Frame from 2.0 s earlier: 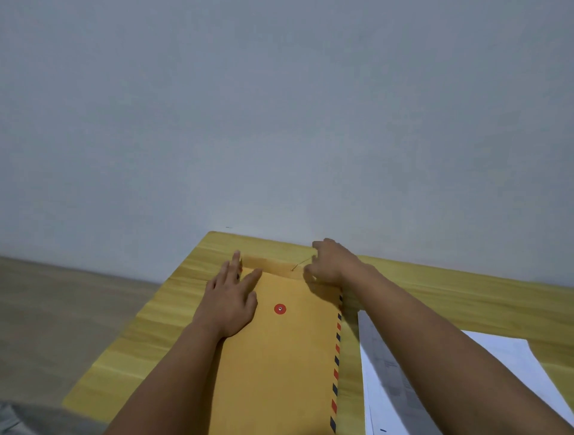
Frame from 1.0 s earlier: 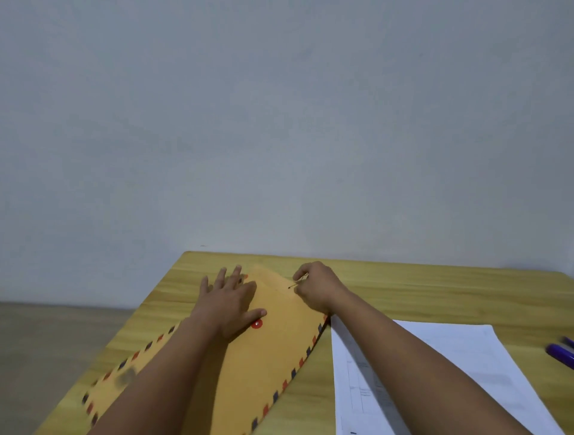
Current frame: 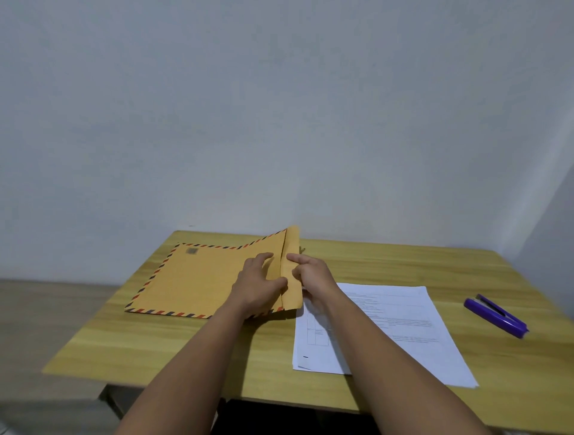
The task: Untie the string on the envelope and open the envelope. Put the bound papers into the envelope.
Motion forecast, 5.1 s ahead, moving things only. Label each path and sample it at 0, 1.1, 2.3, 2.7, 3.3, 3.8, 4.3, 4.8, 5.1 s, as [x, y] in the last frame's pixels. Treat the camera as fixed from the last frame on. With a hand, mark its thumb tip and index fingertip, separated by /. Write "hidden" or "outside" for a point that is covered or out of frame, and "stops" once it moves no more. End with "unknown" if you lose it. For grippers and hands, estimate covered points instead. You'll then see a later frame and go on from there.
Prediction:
yellow string-tie envelope: [218, 278] [201, 274] [203, 276] [201, 277] [201, 274] [215, 267] [224, 268] [217, 268] [225, 265]
stapled white papers: [377, 328] [377, 328] [364, 326] [364, 315] [352, 233] [330, 245] [308, 243] [303, 253] [297, 255]
left hand: [288, 279]/[272, 253] [258, 277]/[254, 265] [270, 280]/[262, 266] [268, 283]/[262, 260] [270, 287]/[268, 260] [275, 293]/[273, 258] [285, 278]/[282, 249] [281, 273]/[279, 244] [282, 272]/[284, 240]
right hand: [297, 276]/[286, 257] [305, 268]/[304, 268] [390, 315]/[447, 301] [425, 287]/[416, 280] [419, 205]/[401, 178] [391, 215]/[370, 195] [355, 228]/[343, 210] [339, 247]/[333, 228] [315, 256]/[313, 236]

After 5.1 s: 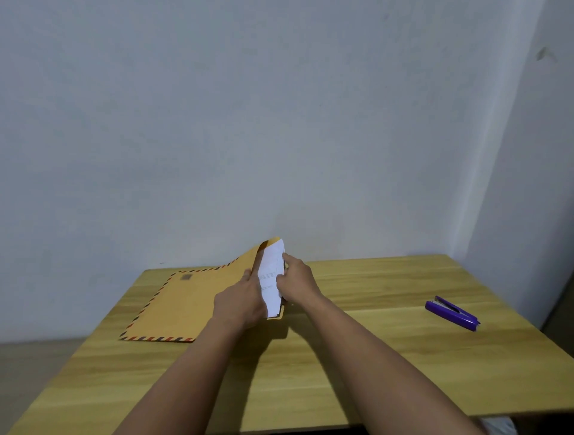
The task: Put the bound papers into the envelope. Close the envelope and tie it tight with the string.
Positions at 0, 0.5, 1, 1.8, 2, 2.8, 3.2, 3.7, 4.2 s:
yellow string-tie envelope: [199, 300] [205, 298] [201, 306] [294, 342] [288, 342] stops
left hand: [256, 299]/[256, 268] [264, 298]/[264, 256] [260, 309]/[257, 267] [271, 289]/[253, 247] [265, 292]/[253, 262] [264, 301]/[268, 286] stops
right hand: [287, 279]/[283, 260] [282, 286]/[270, 275] [277, 278]/[283, 265] [303, 265]/[290, 260] [287, 270]/[282, 269] [284, 224]/[287, 236] [292, 276]/[300, 281] [299, 297]/[295, 299] [295, 305]/[293, 303]

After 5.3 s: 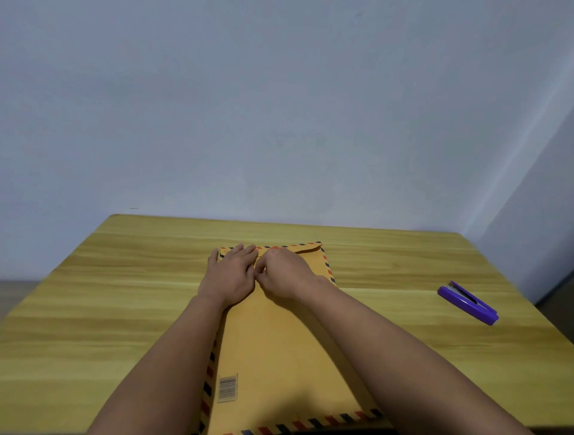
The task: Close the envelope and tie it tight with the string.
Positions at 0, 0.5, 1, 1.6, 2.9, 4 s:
right hand: [260, 271]/[257, 280] [275, 228]/[273, 233] [288, 250]/[288, 254] [287, 245]/[284, 248] [284, 277]/[278, 277] [282, 237]/[283, 238]

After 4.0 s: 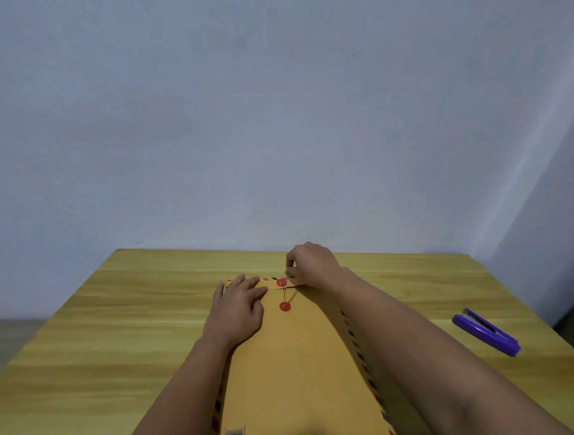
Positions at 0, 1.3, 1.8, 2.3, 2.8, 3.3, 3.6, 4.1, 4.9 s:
left hand: [256, 300]/[266, 285] [254, 302]/[253, 263] [257, 301]/[263, 283] stops
right hand: [288, 267]/[289, 268] [265, 276]/[269, 278] [295, 302]/[299, 309] [298, 317]/[292, 316] [294, 310]/[285, 306] [282, 309]/[278, 310] [284, 323]/[279, 323] [294, 320]/[291, 321] [310, 289]/[307, 294]

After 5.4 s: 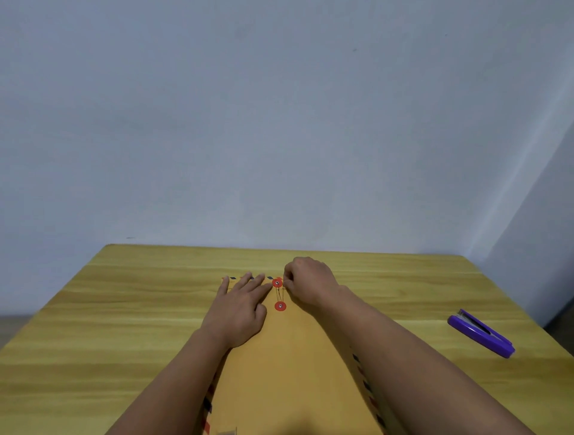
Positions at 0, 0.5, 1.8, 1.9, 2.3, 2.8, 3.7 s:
yellow string-tie envelope: [285, 357] [285, 357] [287, 356] [287, 356] [286, 355] [286, 351] [339, 238]
left hand: [260, 301]/[271, 279] [257, 300]/[267, 278] [260, 302]/[263, 276] [261, 302]/[263, 276] [261, 302]/[263, 277] [266, 295]/[246, 270] [316, 176]/[319, 158]
right hand: [286, 273]/[288, 277] [286, 269]/[287, 276] [265, 270]/[272, 272] [265, 265]/[267, 266] [303, 278]/[308, 272] [325, 269]/[323, 276] [375, 178]/[379, 196]

